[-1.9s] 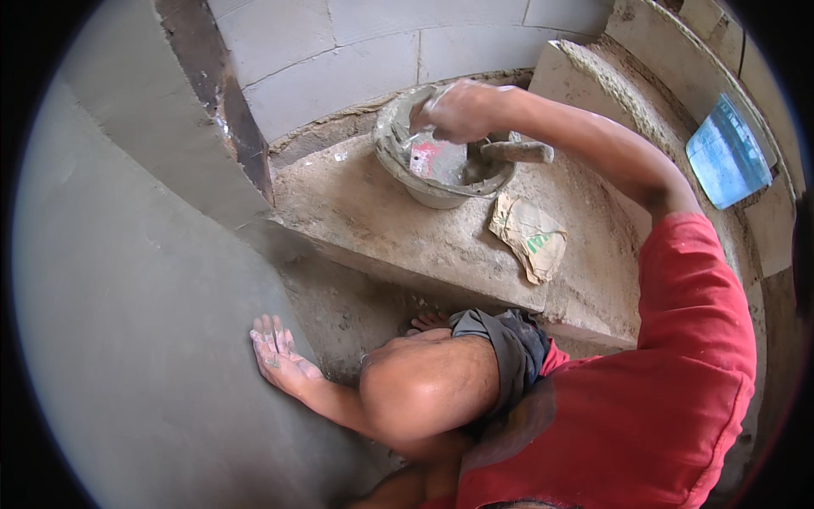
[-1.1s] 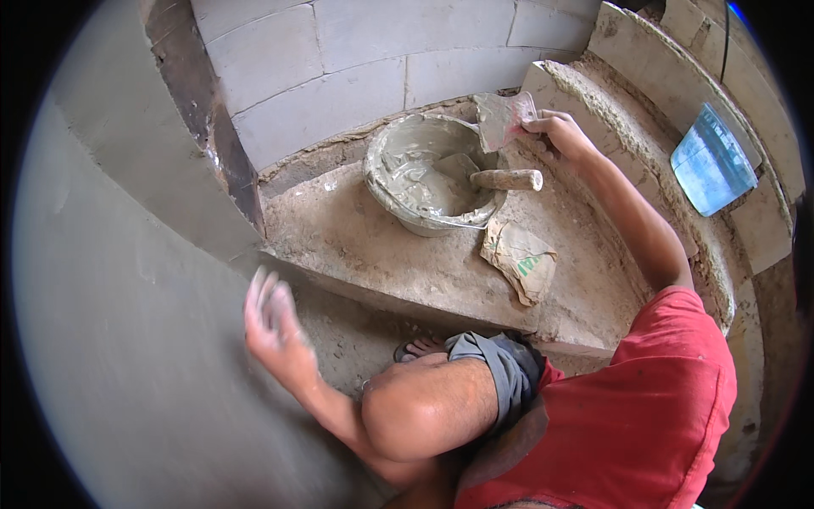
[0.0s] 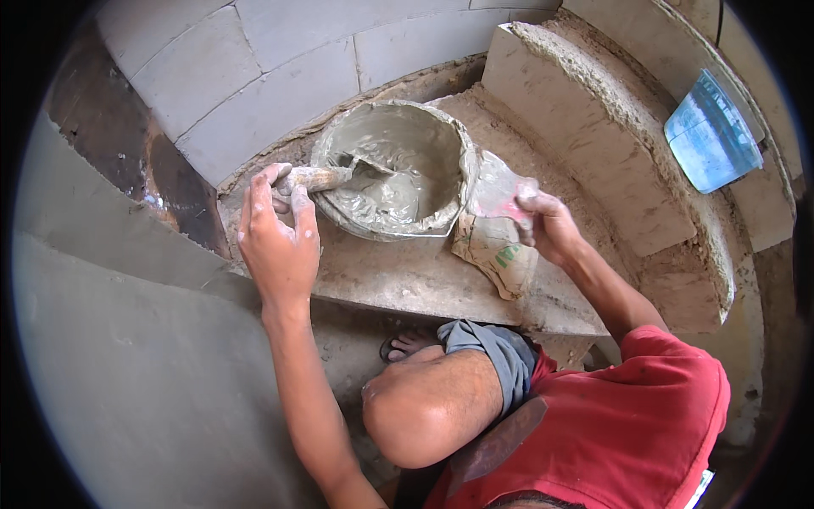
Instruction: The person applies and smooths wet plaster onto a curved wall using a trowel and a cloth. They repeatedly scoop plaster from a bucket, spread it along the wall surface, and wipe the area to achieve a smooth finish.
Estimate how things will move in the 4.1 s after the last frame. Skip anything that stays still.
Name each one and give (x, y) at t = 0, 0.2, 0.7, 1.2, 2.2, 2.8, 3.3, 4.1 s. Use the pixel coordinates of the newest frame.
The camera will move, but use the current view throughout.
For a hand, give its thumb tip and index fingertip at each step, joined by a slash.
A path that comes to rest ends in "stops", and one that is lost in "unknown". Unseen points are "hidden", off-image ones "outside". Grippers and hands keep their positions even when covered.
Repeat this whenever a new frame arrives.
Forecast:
red plastic scraper: (499, 190) (542, 157) (462, 215) (460, 161) (475, 144) (440, 180) (408, 138) (523, 145)
left hand: (298, 193)/(286, 166) (298, 201)/(283, 164) (313, 217)/(291, 168) (314, 215)/(289, 165) (320, 215)/(296, 165) stops
right hand: (523, 192)/(520, 197) (553, 175)/(550, 166) (509, 234)/(480, 220) (495, 173)/(474, 159) (490, 117)/(487, 125) (457, 164)/(449, 154) (414, 126)/(399, 118) (529, 115)/(528, 125)

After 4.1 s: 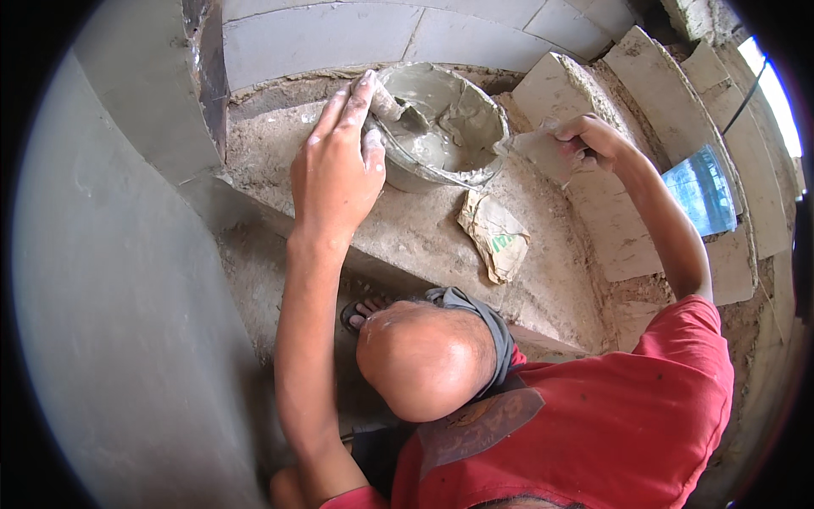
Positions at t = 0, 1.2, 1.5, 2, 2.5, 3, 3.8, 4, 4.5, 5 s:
red plastic scraper: (547, 153) (475, 139) (471, 142) stops
folded brown cement-bag paper: (495, 235) (495, 235) (495, 235) (495, 235) (498, 223) (337, 246) (284, 320) (290, 327) (197, 308) (200, 328)
left hand: (368, 136)/(368, 77) (282, 164)/(281, 119) (280, 167)/(277, 125) (284, 197)/(273, 163) (314, 219)/(296, 184) (298, 247)/(289, 221) (269, 333)/(258, 321) (262, 341)/(250, 329) (186, 365)/(148, 322) (188, 368)/(141, 333)
right hand: (557, 131)/(553, 139) (513, 126)/(498, 114) (512, 130)/(487, 115) (502, 228)/(513, 200) (517, 226)/(514, 225) (407, 221)/(389, 190) (311, 290)/(295, 264) (313, 311)/(279, 298) (208, 336)/(193, 304) (200, 322)/(195, 279)

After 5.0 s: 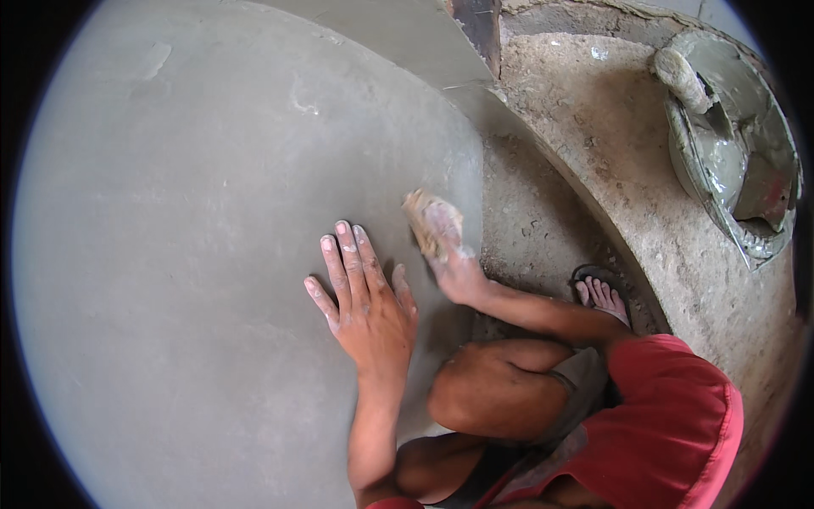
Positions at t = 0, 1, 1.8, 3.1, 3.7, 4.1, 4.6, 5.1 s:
folded brown cement-bag paper: (430, 224) (310, 129) (392, 80) (464, 182) (458, 207) hidden hidden hidden
left hand: (391, 271)/(355, 232) (334, 269)/(272, 242) (349, 266)/(284, 235) (389, 264)/(343, 219) (405, 260)/(360, 214) (406, 231)/(353, 190) (361, 145)/(304, 108) (378, 133)/(310, 102)
right hand: (430, 222)/(439, 182) (335, 167)/(312, 115) (381, 107)/(396, 79) (446, 183)/(456, 182) (446, 202)/(461, 215) unknown

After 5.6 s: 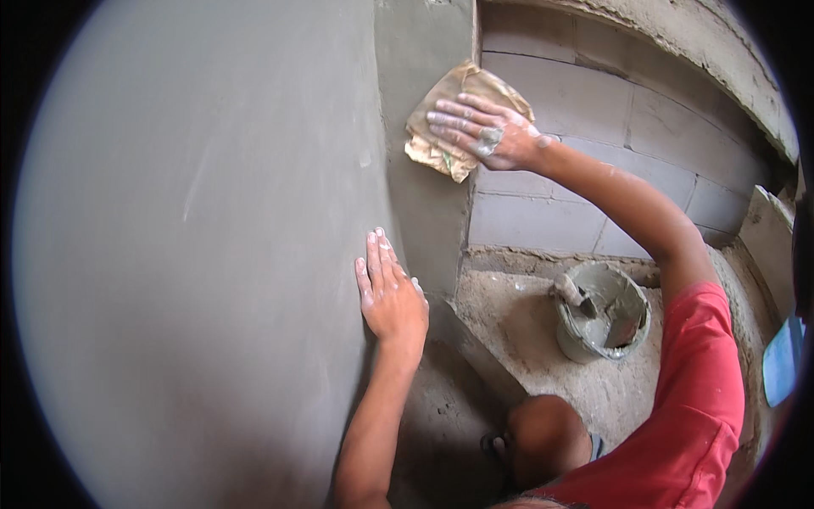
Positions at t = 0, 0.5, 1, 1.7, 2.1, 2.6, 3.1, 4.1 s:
folded brown cement-bag paper: (467, 121) (465, 50) (442, 58) (443, 31) (447, 50) (463, 126) (467, 52) (438, 78)
left hand: (413, 281)/(383, 244) (362, 188)/(330, 135) (388, 201)/(346, 152) (400, 198)/(357, 152) unknown
right hand: (453, 126)/(429, 111) (456, 81)/(430, 55) (451, 85)/(422, 62) (458, 57)/(424, 40) (458, 78)/(430, 59) (460, 121)/(429, 110) (460, 79)/(430, 75) (453, 90)/(427, 93)

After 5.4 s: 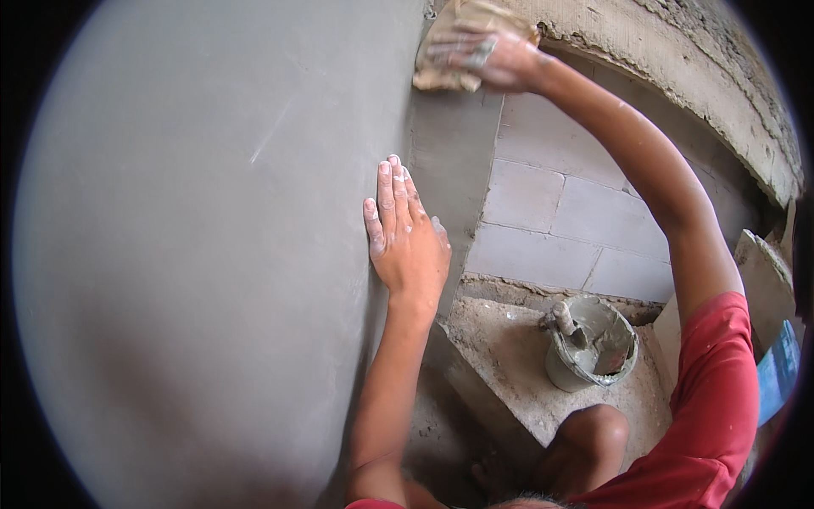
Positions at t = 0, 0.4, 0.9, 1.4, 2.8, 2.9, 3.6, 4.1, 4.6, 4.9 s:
folded brown cement-bag paper: (471, 45) (470, 44) (467, 78) (484, 120) (469, 123) (470, 140) (476, 89) (459, 126) (476, 166) (462, 132)
right hand: (466, 79)/(435, 68) (455, 89)/(430, 78) (460, 101)/(439, 90) (469, 127)/(450, 120) (466, 150)/(443, 128) (461, 163)/(436, 143) (466, 126)/(448, 101) (449, 147)/(426, 131) (456, 175)/(434, 158) (453, 162)/(430, 143)

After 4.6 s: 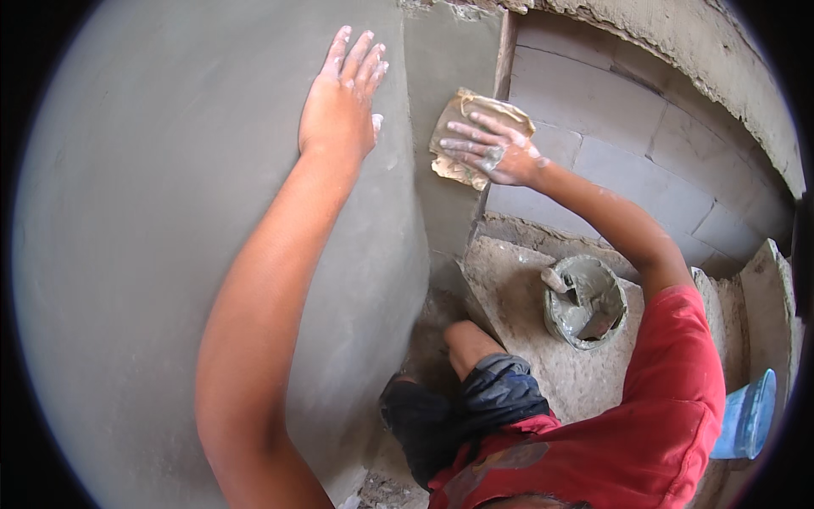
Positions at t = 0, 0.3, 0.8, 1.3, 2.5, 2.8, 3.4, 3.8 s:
folded brown cement-bag paper: (480, 137) (465, 106) (476, 143) (480, 102) (476, 147) (464, 148) (497, 138) (496, 170)
right hand: (460, 147)/(439, 131) (457, 135)/(435, 118) (461, 156)/(443, 151) (459, 130)/(442, 116) (464, 164)/(444, 152) (460, 166)/(439, 155) (482, 160)/(460, 147) (486, 181)/(461, 170)

